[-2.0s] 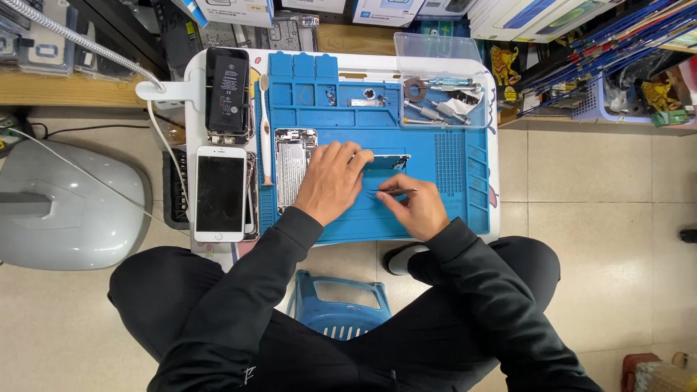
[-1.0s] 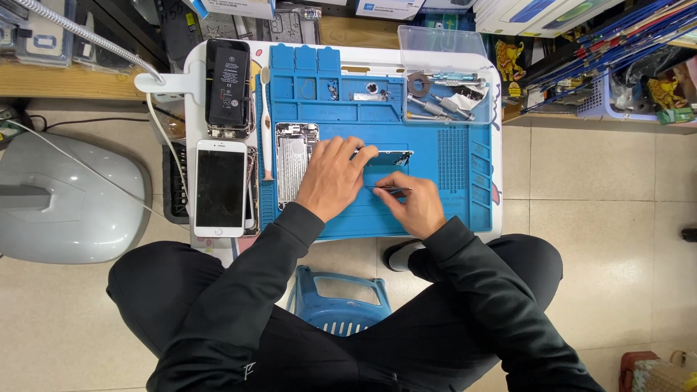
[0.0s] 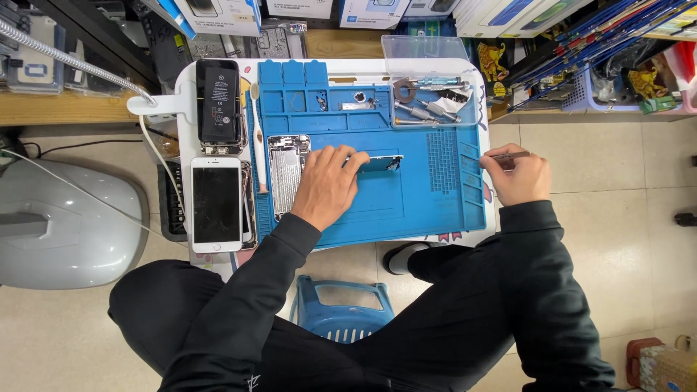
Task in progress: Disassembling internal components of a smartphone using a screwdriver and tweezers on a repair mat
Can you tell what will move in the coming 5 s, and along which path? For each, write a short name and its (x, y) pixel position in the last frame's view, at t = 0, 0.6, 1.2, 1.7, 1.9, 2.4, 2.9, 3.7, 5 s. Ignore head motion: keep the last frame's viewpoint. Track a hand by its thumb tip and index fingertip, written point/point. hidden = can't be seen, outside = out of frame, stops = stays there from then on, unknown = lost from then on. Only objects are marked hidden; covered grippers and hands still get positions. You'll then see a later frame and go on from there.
metal tweezers: (503, 158) (500, 154) (505, 154) (441, 153) (429, 156) (425, 146) stops
left hand: (351, 174)/(367, 158) (352, 175)/(366, 161) (352, 175)/(366, 159) (353, 176)/(366, 160) (351, 175)/(366, 159) (346, 170)/(364, 159) (356, 165)/(360, 148) (356, 170)/(356, 154) (353, 173)/(356, 172)
right hand: (486, 157)/(488, 156) (482, 156)/(482, 156) (486, 154)/(489, 153) (436, 152)/(434, 148) (429, 157)/(425, 147) (436, 161)/(425, 142) (381, 182)/(379, 175) (384, 166)/(384, 166) (438, 112)/(440, 105)

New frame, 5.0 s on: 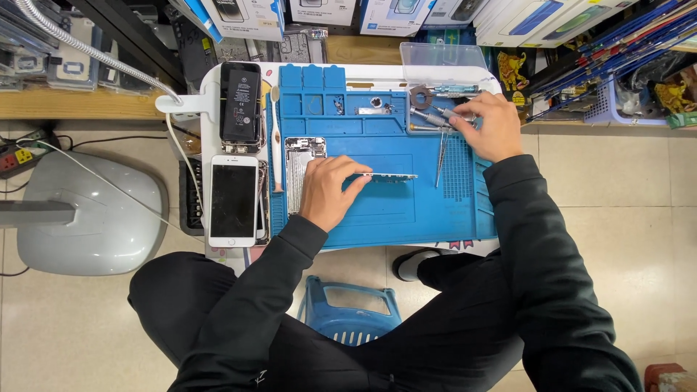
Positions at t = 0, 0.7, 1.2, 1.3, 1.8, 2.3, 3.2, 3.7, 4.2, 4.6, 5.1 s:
silver precision screwdriver: (455, 117) (468, 108) (403, 150) (399, 157) (392, 158) (391, 157) (375, 163) (376, 167) (376, 167) (375, 165) (370, 166)
right hand: (455, 118)/(457, 112) (455, 111)/(460, 99) (394, 153)/(394, 150) (388, 158)/(389, 154) (377, 165)/(381, 158) (378, 163)/(381, 158) (373, 170)/(374, 149) (372, 167)/(374, 164) (373, 165)/(376, 163) (375, 163)/(374, 160) (371, 165)/(365, 159)

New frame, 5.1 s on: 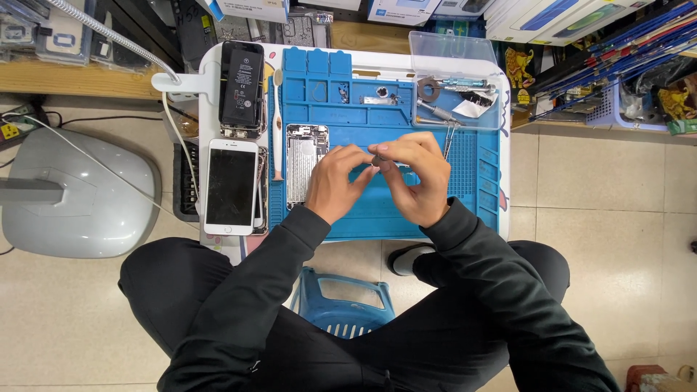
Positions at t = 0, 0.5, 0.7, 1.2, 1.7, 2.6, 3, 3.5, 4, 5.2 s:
silver precision screwdriver: (379, 157) (383, 152) (387, 150) (391, 147) (395, 145) (405, 177) (399, 176) (400, 178) (404, 182) (405, 182)
left hand: (372, 166)/(376, 163) (372, 165)/(374, 162) (372, 166)/(375, 163) (372, 166)/(375, 163) (372, 166)/(374, 162) (364, 182)/(370, 159) stops
right hand: (379, 157)/(374, 150) (375, 165)/(384, 136) (379, 162)/(392, 131) (382, 163)/(401, 128) (383, 160)/(408, 122) (386, 188)/(422, 162) (382, 187)/(415, 160) (383, 186)/(419, 164) (382, 181)/(418, 171) (385, 181)/(418, 171)

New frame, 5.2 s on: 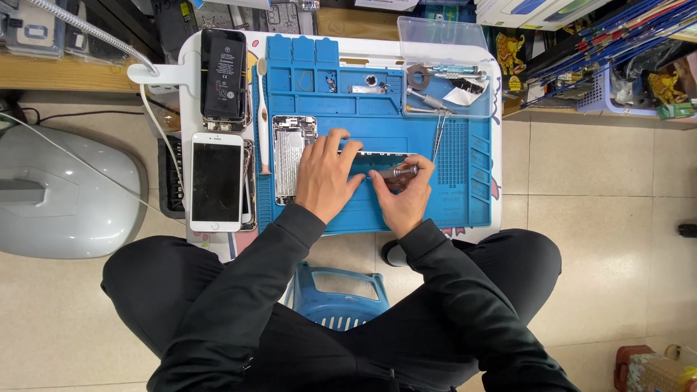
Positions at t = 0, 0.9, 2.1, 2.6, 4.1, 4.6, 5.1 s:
metal tweezers: (438, 137) (438, 137) (438, 137) (438, 137) (443, 171) (398, 179) (393, 181)
silver precision screwdriver: (395, 173) (428, 167) (455, 95) stops
right hand: (375, 172)/(408, 161) (413, 159)/(443, 161) (450, 97)/(451, 87) (435, 150)/(430, 140) (418, 163)/(416, 166) (380, 177)/(379, 176) (375, 179)/(375, 178)

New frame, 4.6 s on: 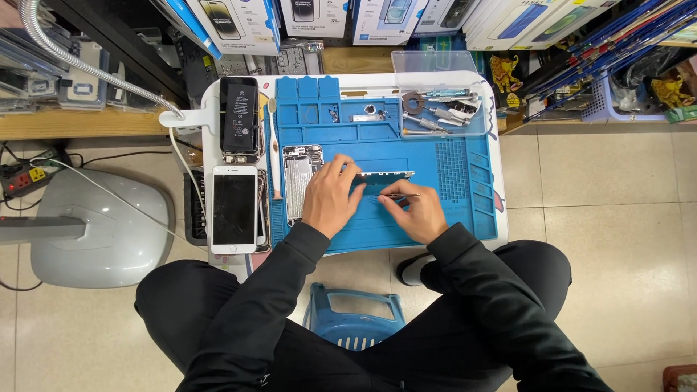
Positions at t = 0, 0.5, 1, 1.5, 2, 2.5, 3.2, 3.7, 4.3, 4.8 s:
metal tweezers: (399, 196) (394, 198) (392, 198) (398, 202) (512, 157) (507, 157) (497, 160) (442, 132) (433, 150) (433, 150)
right hand: (384, 196)/(382, 195) (379, 198)/(379, 197) (379, 197)/(378, 195) (384, 200)/(383, 200) (493, 161)/(493, 161) (492, 162)/(494, 163) (472, 160)/(474, 156) (420, 154)/(424, 136) (419, 168)/(423, 158) (421, 166)/(424, 156)

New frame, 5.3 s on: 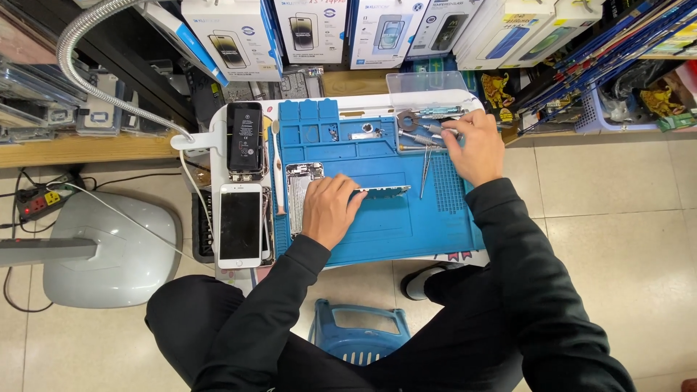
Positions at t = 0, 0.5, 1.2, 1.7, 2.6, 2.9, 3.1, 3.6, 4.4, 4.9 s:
silver precision screwdriver: (440, 131) (442, 132) (434, 150) (405, 175) (402, 178) (400, 180) (399, 179) (393, 180) (390, 183) (387, 182)
left hand: (365, 193)/(356, 193) (362, 195)/(354, 190) (362, 198)/(377, 190) stops
right hand: (446, 133)/(447, 128) (440, 136)/(444, 128) (427, 153)/(430, 144) (396, 177)/(400, 173) (392, 182)/(396, 180) (384, 185)/(386, 174) (386, 184)/(403, 159) (384, 187)/(391, 163) (391, 179)/(387, 174) (387, 179)/(385, 173)

